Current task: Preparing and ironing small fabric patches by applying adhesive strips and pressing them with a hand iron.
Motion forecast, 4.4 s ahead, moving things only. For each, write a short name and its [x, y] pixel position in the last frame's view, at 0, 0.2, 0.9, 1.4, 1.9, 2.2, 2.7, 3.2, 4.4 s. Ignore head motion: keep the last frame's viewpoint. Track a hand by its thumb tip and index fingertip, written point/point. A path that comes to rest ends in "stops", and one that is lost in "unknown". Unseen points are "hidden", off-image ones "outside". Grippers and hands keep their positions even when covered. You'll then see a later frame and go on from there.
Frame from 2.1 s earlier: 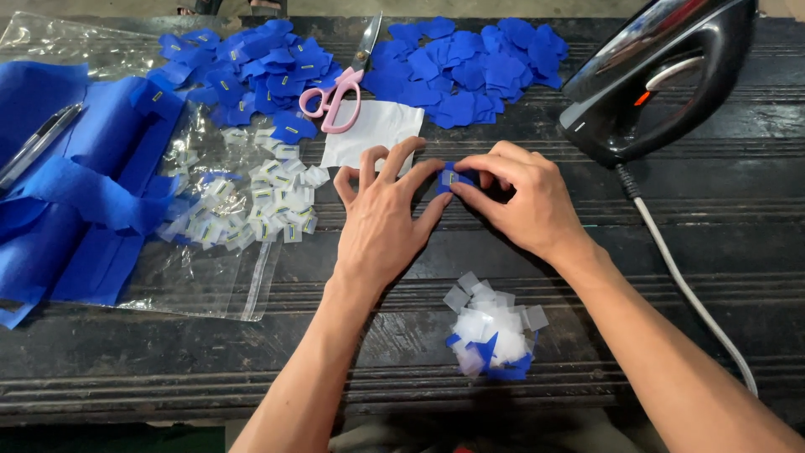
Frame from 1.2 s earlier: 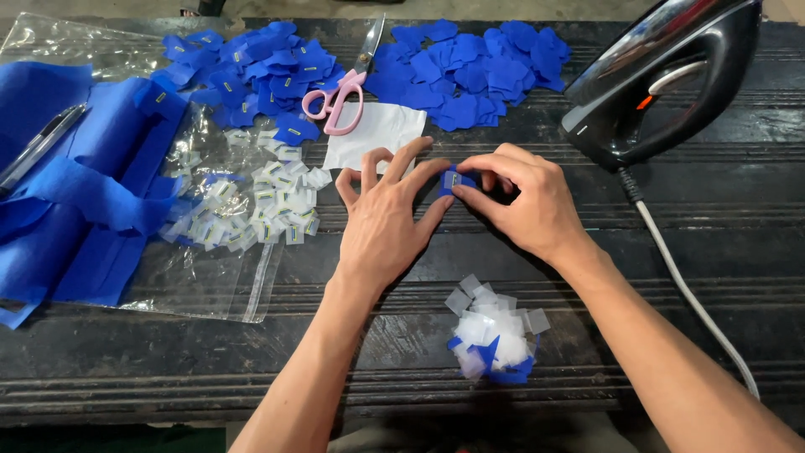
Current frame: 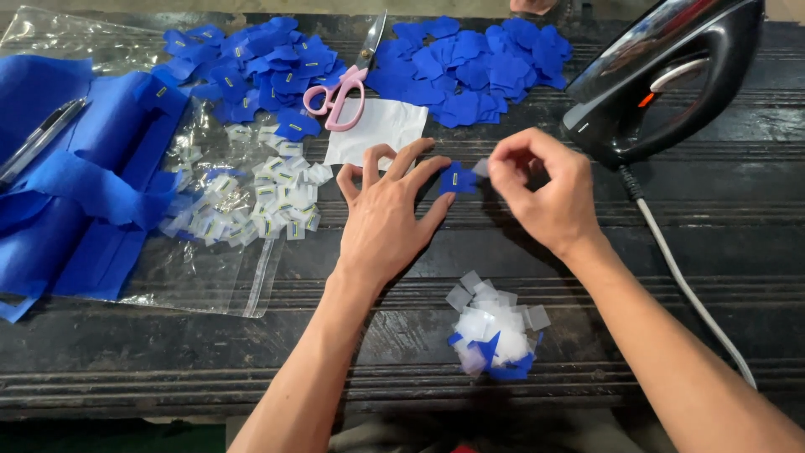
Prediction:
blue fabric patch: [458, 180] [458, 180] [436, 128] [436, 128] [436, 128] [436, 128] [453, 168] [443, 172] [351, 108]
clear film square: [482, 167] [491, 164] [474, 263] [468, 283] hidden hidden hidden hidden hidden
left hand: [447, 196]/[444, 166] [448, 199]/[443, 170] [437, 184]/[434, 189] [432, 180]/[431, 182] [427, 176]/[430, 179] [426, 175]/[429, 179] [436, 182]/[438, 152] [427, 164]/[419, 137] [333, 106]/[333, 100]
right hand: [486, 161]/[488, 164] [499, 159]/[501, 164] [480, 260]/[484, 252] [478, 290]/[474, 279] [447, 175]/[440, 150] [444, 180]/[436, 136] [466, 179]/[465, 188] [465, 183]/[456, 189] [459, 174]/[478, 172]

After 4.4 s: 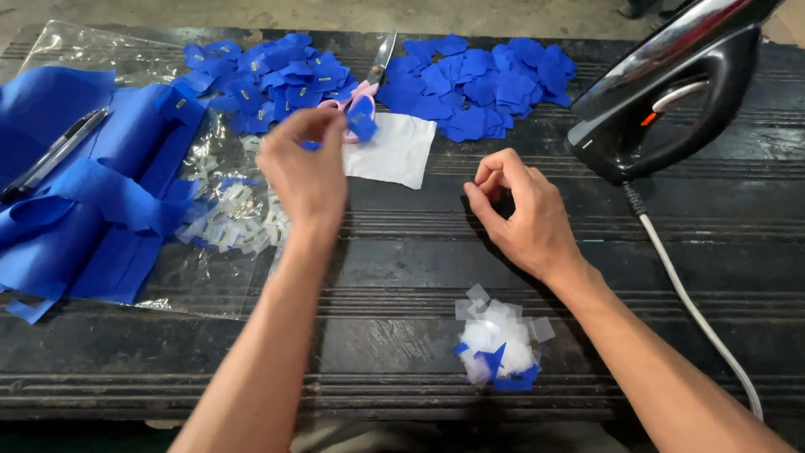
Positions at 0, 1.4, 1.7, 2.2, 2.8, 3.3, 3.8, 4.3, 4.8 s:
blue fabric patch: hidden hidden hidden [475, 156] [467, 177] [472, 192] [464, 196] [460, 193] [454, 193]
left hand: [344, 120]/[344, 114] [434, 171]/[445, 145] [440, 170]/[453, 141] [433, 172]/[453, 140] [440, 208]/[463, 196] [427, 205]/[456, 187] [428, 205]/[456, 185] [432, 196]/[457, 181] [427, 173]/[405, 151]
right hand: [465, 187]/[483, 185] [458, 179]/[474, 135] [454, 182]/[470, 143] [471, 185]/[466, 176] [493, 182]/[483, 185] [500, 177]/[485, 177] [486, 185]/[483, 182] [477, 182]/[483, 180] [466, 192]/[472, 184]

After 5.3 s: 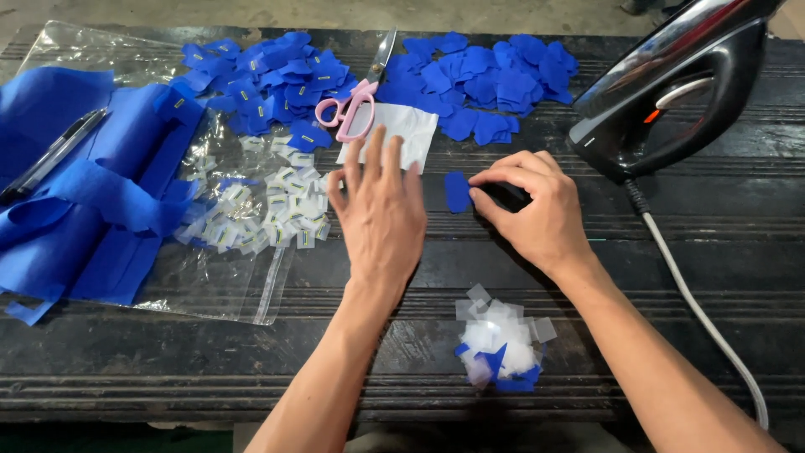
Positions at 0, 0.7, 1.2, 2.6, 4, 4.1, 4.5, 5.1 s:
left hand: [412, 169]/[399, 143] [344, 181]/[327, 175] [333, 177]/[324, 170] [462, 186]/[476, 165] [475, 186]/[470, 154] [473, 185]/[468, 152] [470, 185]/[458, 142] [456, 186]/[457, 145]

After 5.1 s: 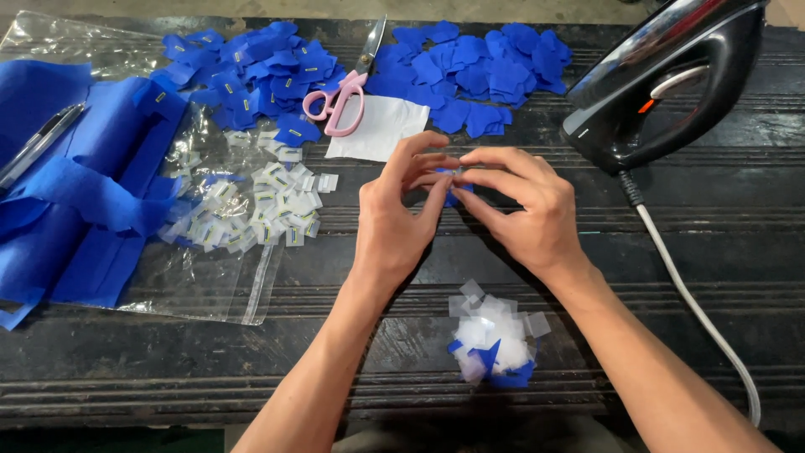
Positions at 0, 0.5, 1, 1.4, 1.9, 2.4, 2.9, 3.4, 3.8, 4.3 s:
left hand: [448, 179]/[447, 137] [444, 184]/[438, 126] [460, 184]/[449, 142] [449, 177]/[446, 140] [448, 182]/[441, 146] [447, 182]/[439, 144] [457, 190]/[446, 148] [453, 176]/[438, 139] [448, 177]/[447, 158] [447, 177]/[453, 166]
right hand: [452, 184]/[458, 179] [454, 185]/[461, 187] [457, 180]/[466, 177] [461, 178]/[473, 173] [459, 186]/[468, 173] [449, 192]/[455, 164] [453, 189]/[463, 176] [457, 184]/[465, 187] [462, 176]/[467, 183] [455, 186]/[461, 174]

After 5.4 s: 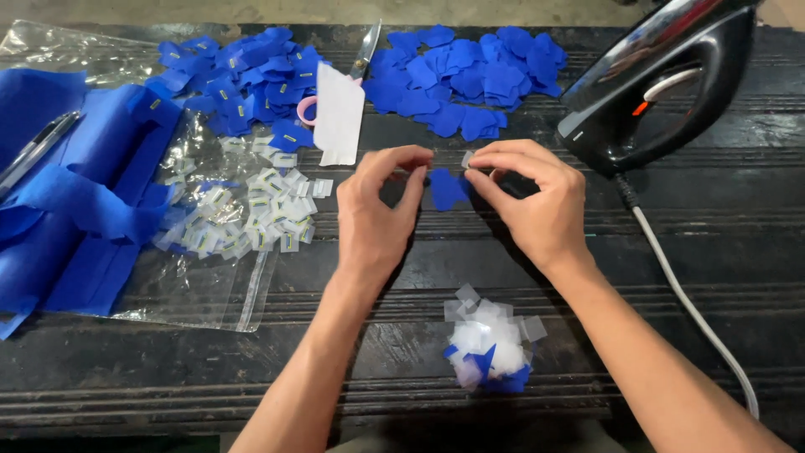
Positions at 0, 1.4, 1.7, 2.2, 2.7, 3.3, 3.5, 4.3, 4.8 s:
small translucent printed label: [469, 160] [444, 185] stops
left hand: [422, 167]/[431, 151] [433, 203]/[434, 176] stops
right hand: [464, 169]/[467, 165] [447, 191]/[446, 169] [448, 192]/[449, 170] [450, 192]/[451, 170] [450, 192]/[451, 169] [451, 192]/[451, 168] [449, 193]/[450, 168] [447, 194]/[449, 168] [453, 195]/[456, 167]

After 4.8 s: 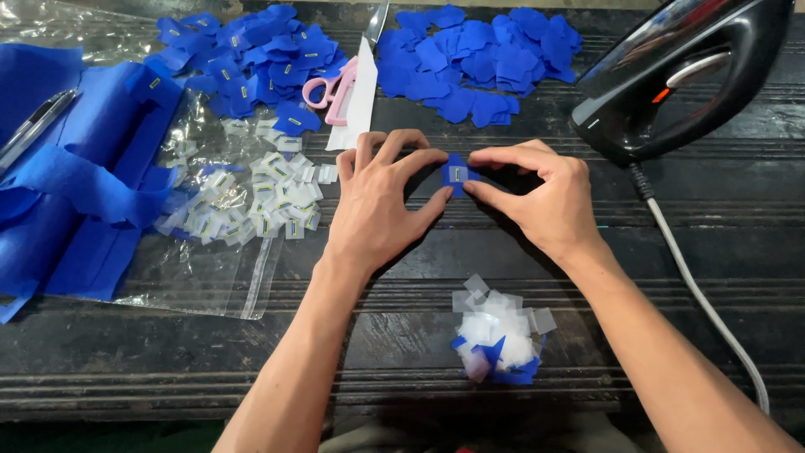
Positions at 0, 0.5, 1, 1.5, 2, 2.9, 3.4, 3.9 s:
blue fabric patch: [457, 174] [455, 174] [454, 175] [453, 176] [451, 178] [469, 185] hidden hidden
white paper sheet: [358, 103] [358, 103] [358, 103] [358, 103] [375, 110] [443, 149] [462, 165] [456, 174]
left hand: [446, 193]/[444, 163] [445, 194]/[444, 164] [444, 195]/[443, 164] [443, 195]/[442, 165] [390, 164]/[390, 162] [453, 199]/[456, 199] [412, 172]/[413, 160] [413, 173]/[413, 160]
right hand: [464, 184]/[469, 155] [464, 185]/[468, 155] [464, 185]/[470, 153] [463, 187]/[469, 154] [463, 185]/[469, 155] [513, 138]/[481, 132] [517, 147]/[495, 148] [474, 177]/[478, 154]

